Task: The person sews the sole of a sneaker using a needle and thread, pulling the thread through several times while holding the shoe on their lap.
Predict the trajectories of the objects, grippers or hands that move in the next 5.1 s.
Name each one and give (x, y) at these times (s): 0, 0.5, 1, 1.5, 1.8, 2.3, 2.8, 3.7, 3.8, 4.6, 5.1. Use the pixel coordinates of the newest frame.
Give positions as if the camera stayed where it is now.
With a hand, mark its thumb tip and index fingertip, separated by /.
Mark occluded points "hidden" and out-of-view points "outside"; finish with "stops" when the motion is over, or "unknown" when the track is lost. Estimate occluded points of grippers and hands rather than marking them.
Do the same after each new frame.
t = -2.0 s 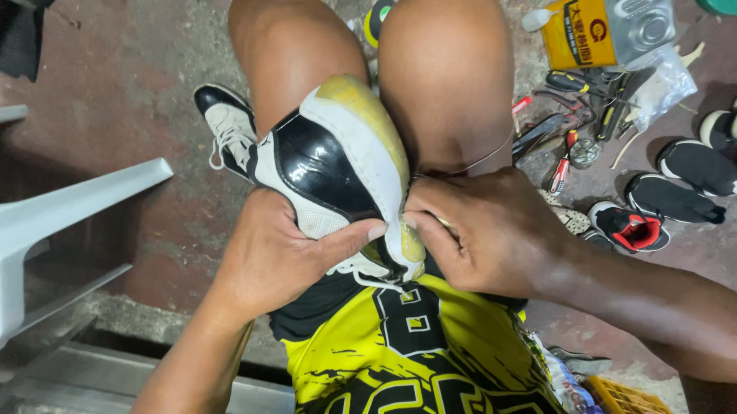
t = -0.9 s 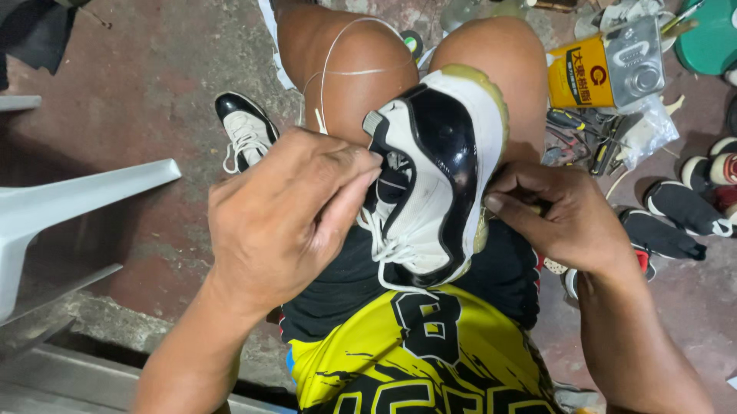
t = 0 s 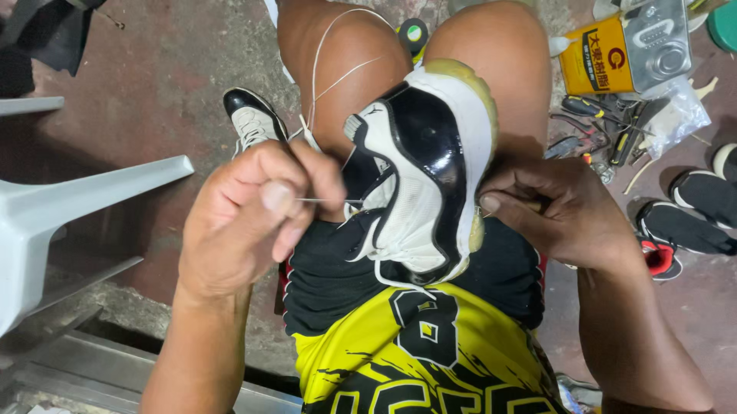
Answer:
black and white sneaker with yellowed sole: (426, 173) (398, 178) (396, 174) (396, 177) (408, 178) (394, 173) (412, 158) (453, 148) (450, 148) (439, 144) (454, 140)
wooden-handled stitching awl: (507, 207) (511, 215) (476, 211) (474, 210) (501, 200) (539, 185) (557, 215) (565, 226) (566, 224) (676, 115) (495, 224)
white sewing thread: (322, 200) (336, 75) (352, 69) (350, 76) (479, 191) (489, 203) (495, 200) (502, 220) (501, 218) (521, 163) (491, 204)
left hand: (279, 189)/(294, 209) (358, 193)/(354, 203) (386, 213)/(400, 194) (383, 213)/(395, 194) (394, 211)/(415, 185) (358, 194)/(351, 207) (491, 237)/(510, 203) (491, 234)/(530, 182) (493, 232)/(535, 174) (506, 249)/(552, 127) (516, 239)/(566, 117)
right hand: (488, 204)/(487, 201) (475, 214)/(476, 205) (478, 216)/(476, 206) (480, 221)/(492, 208) (477, 217)/(500, 211) (520, 192)/(565, 211) (517, 210)/(563, 226) (528, 240)/(528, 237) (529, 240)/(532, 231) (655, 128)/(663, 125) (508, 216)/(501, 182)

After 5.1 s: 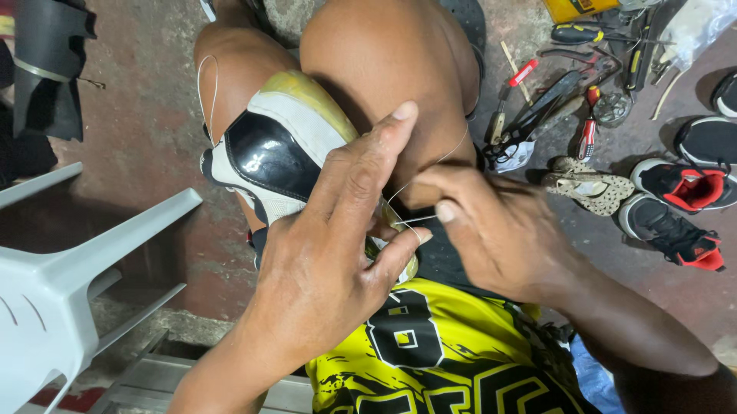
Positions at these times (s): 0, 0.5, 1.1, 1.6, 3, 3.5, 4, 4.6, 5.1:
black and white sneaker with yellowed sole: (299, 163) (292, 166) (309, 183) (309, 178) (312, 185) (317, 188) (308, 195) (316, 184) (290, 224)
wooden-handled stitching awl: (428, 217) (429, 219) (425, 209) (430, 201) (426, 208) (480, 162) (442, 149) (491, 178) (412, 275)
white sewing thread: (409, 201) (396, 204) (395, 200) (403, 195) (411, 196) (448, 172) (393, 188) (406, 191) (316, 250)
left hand: (421, 244)/(402, 113) (419, 235)/(403, 116) (266, 222)/(252, 205) (257, 204)/(222, 238) (302, 223)/(272, 241) (321, 239)/(311, 189) (320, 246)/(317, 206) (320, 243)/(323, 227) (232, 264)/(241, 179)
right hand: (443, 206)/(427, 170) (447, 207)/(431, 171) (384, 248)/(386, 175) (375, 240)/(391, 176) (409, 234)/(406, 198) (470, 161)/(458, 183) (410, 156)/(426, 190) (504, 128)/(454, 134) (400, 271)/(366, 251)

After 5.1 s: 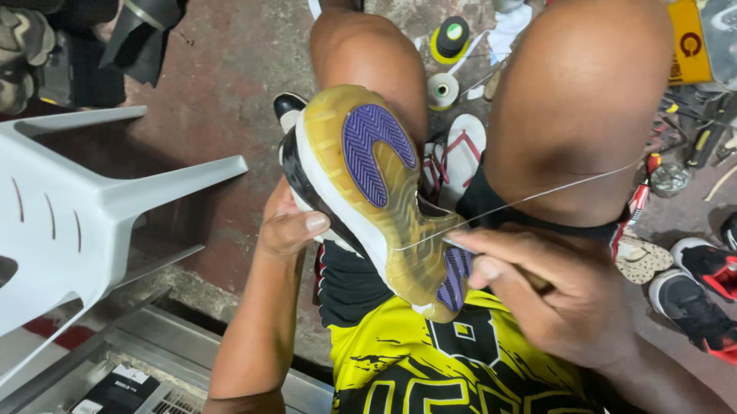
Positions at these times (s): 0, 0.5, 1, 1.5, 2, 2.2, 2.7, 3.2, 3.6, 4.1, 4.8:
black and white sneaker with yellowed sole: (374, 195) (368, 200) (365, 194) (373, 183) (382, 175) (387, 175) (391, 177) (388, 169) (403, 173) (431, 176) (425, 169)
wooden-handled stitching awl: (507, 265) (466, 283) (473, 281) (462, 254) (456, 218) (471, 218) (470, 216) (498, 230) (517, 209) (533, 206) (548, 210)
white sewing thread: (507, 207) (507, 207) (507, 207) (507, 207) (507, 207) (507, 207) (507, 207) (507, 207) (309, 190) (457, 206) (524, 193)
left hand: (316, 218)/(335, 143) (316, 221)/(337, 150) (322, 225)/(343, 146) (368, 236)/(377, 183) (398, 233)/(400, 197) (399, 228)/(398, 201) (402, 231)/(401, 200) (412, 226)/(408, 196) (244, 181)/(262, 201) (379, 202)/(377, 197) (357, 175)/(364, 201)
right hand: (491, 260)/(466, 232) (437, 271)/(409, 246) (450, 271)/(420, 241) (480, 267)/(448, 227) (492, 241)/(468, 211) (488, 231)/(465, 209) (496, 228)/(482, 208) (464, 214)/(469, 209) (487, 214)/(489, 209) (502, 208)/(495, 201) (509, 211)/(506, 202)

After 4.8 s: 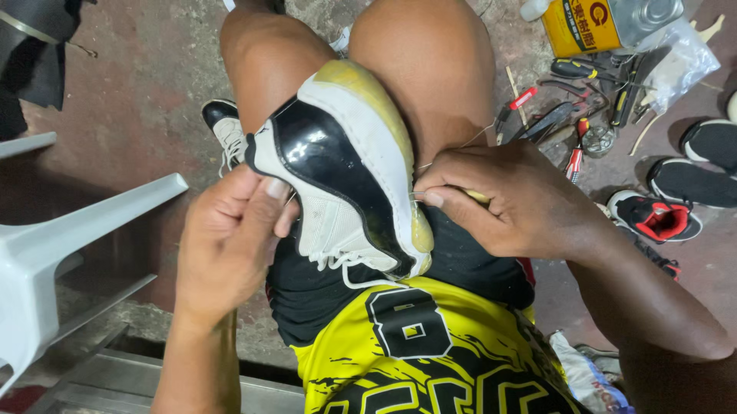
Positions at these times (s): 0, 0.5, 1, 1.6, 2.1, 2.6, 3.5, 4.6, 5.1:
black and white sneaker with yellowed sole: (343, 173) (342, 173) (341, 165) (341, 169) (346, 168) (355, 163) (350, 139) (325, 170) (314, 177)
wooden-handled stitching awl: (466, 195) (451, 209) (425, 198) (424, 202) (427, 194) (487, 168) hidden (427, 229) (433, 229)
white sewing thread: (417, 190) (454, 149) (459, 143) (456, 147) (463, 140) (446, 163) (451, 162) (385, 231) (380, 230)
left hand: (274, 189)/(288, 214) (337, 193)/(354, 170) (338, 198)/(348, 171) (346, 204)/(350, 174) (344, 203)/(356, 176) (338, 193)/(356, 175) (438, 205)/(451, 174) (318, 241)/(310, 217) (319, 245)/(310, 218)
right hand: (431, 202)/(428, 193) (430, 207)/(427, 196) (431, 208)/(427, 193) (432, 214)/(430, 199) (430, 201)/(437, 187) (449, 185)/(510, 179) (460, 217)/(517, 202) (403, 233)/(396, 215) (418, 246)/(416, 242)

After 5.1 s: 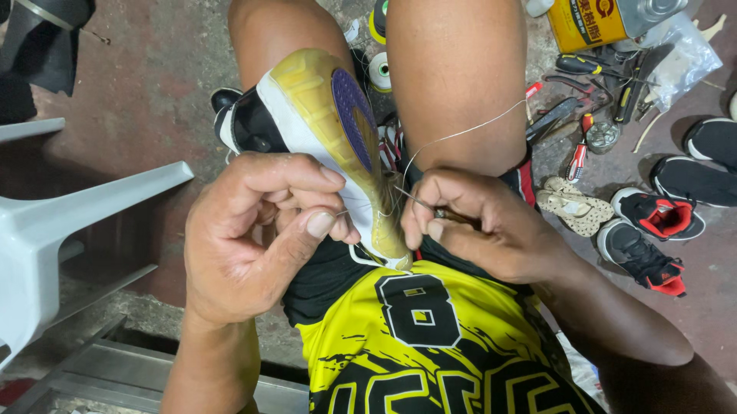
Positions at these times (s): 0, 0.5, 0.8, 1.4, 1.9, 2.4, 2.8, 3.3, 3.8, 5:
black and white sneaker with yellowed sole: (322, 149) (293, 166) (281, 177) (309, 181) (340, 142) (361, 134) (338, 143) (349, 129) (351, 152) (354, 165)
wooden-handled stitching awl: (438, 212) (402, 231) (391, 229) (504, 294) (484, 184) (469, 199) (705, 58) (434, 210) (454, 198) (442, 190)
white sewing thread: (386, 207) (409, 171) (427, 184) (439, 289) (436, 202) (449, 181) (494, 138) (431, 184) (435, 190) (421, 190)
left hand: (326, 217)/(317, 190) (285, 226)/(284, 204) (289, 240)/(294, 226) (369, 279)/(411, 249) (428, 250)/(435, 139) (439, 243)/(442, 127) (437, 246)/(446, 135) (442, 221)/(441, 107) (303, 187)/(302, 190) (196, 134)/(182, 147)
right hand: (422, 228)/(420, 224) (370, 235)/(366, 217) (374, 235)/(379, 220) (496, 315)/(487, 317) (450, 178)/(458, 165) (420, 195)/(421, 184) (680, 50)/(700, 19) (453, 201)/(441, 157) (418, 238)/(425, 159) (394, 219)/(415, 140)

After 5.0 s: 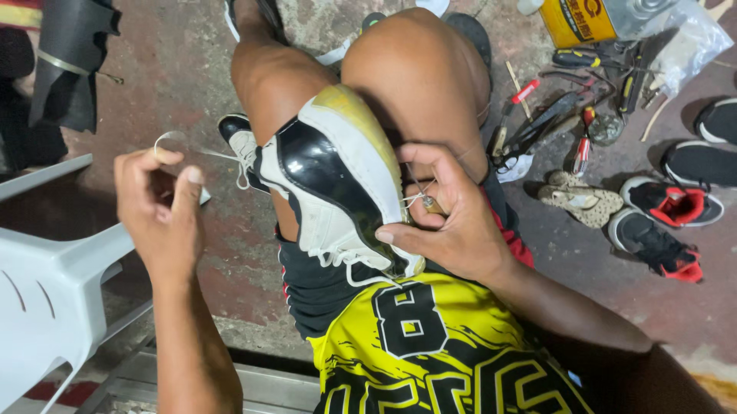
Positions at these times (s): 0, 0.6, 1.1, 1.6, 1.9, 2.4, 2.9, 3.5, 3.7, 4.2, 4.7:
black and white sneaker with yellowed sole: (340, 184) (344, 179) (338, 180) (335, 182) (338, 183) (339, 180) (331, 185) (318, 181) (312, 191) (307, 207) (299, 206)
wooden-handled stitching awl: (427, 201) (439, 205) (463, 219) (454, 207) (517, 157) (452, 154) (484, 151) (511, 149) (477, 179) (384, 252) (396, 253)
white sewing thread: (412, 198) (422, 197) (416, 200) (418, 206) (452, 180) (468, 119) (455, 148) (421, 174) (396, 161) stops
left hand: (195, 169)/(183, 182) (304, 210)/(283, 223) (300, 203)/(303, 208) (290, 207)/(305, 202) (301, 219)/(305, 206) (325, 207)/(334, 184) (297, 217)/(309, 204) (313, 229)/(320, 202) (285, 223)/(295, 171) (256, 225)/(279, 157) (264, 233)/(288, 171)
right hand: (382, 232)/(397, 154) (408, 227)/(422, 147) (469, 234)/(455, 160) (426, 220)/(427, 206) (496, 165)/(487, 181) (438, 161)/(442, 186) (484, 133)/(468, 171) (512, 149)/(489, 128) (484, 199)/(468, 165) (359, 246)/(322, 226) (371, 245)/(337, 222)

